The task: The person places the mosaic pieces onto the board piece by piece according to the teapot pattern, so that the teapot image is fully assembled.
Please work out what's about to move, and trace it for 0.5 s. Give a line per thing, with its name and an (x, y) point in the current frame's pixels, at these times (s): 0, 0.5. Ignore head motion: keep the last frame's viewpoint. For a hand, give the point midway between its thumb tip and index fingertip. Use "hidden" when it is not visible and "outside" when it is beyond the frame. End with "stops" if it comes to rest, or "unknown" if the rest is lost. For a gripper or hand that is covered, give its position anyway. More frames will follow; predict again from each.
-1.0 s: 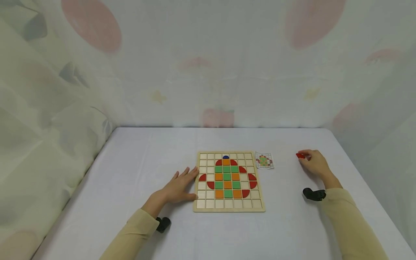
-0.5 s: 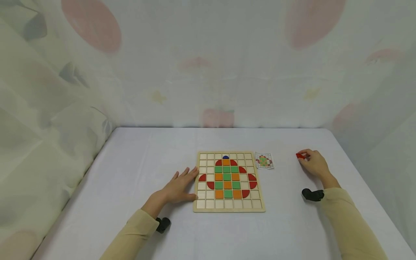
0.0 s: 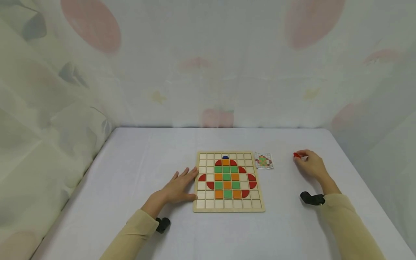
red quarter-circle mosaic piece: (297, 155) (282, 155)
right hand: (293, 156) (278, 157)

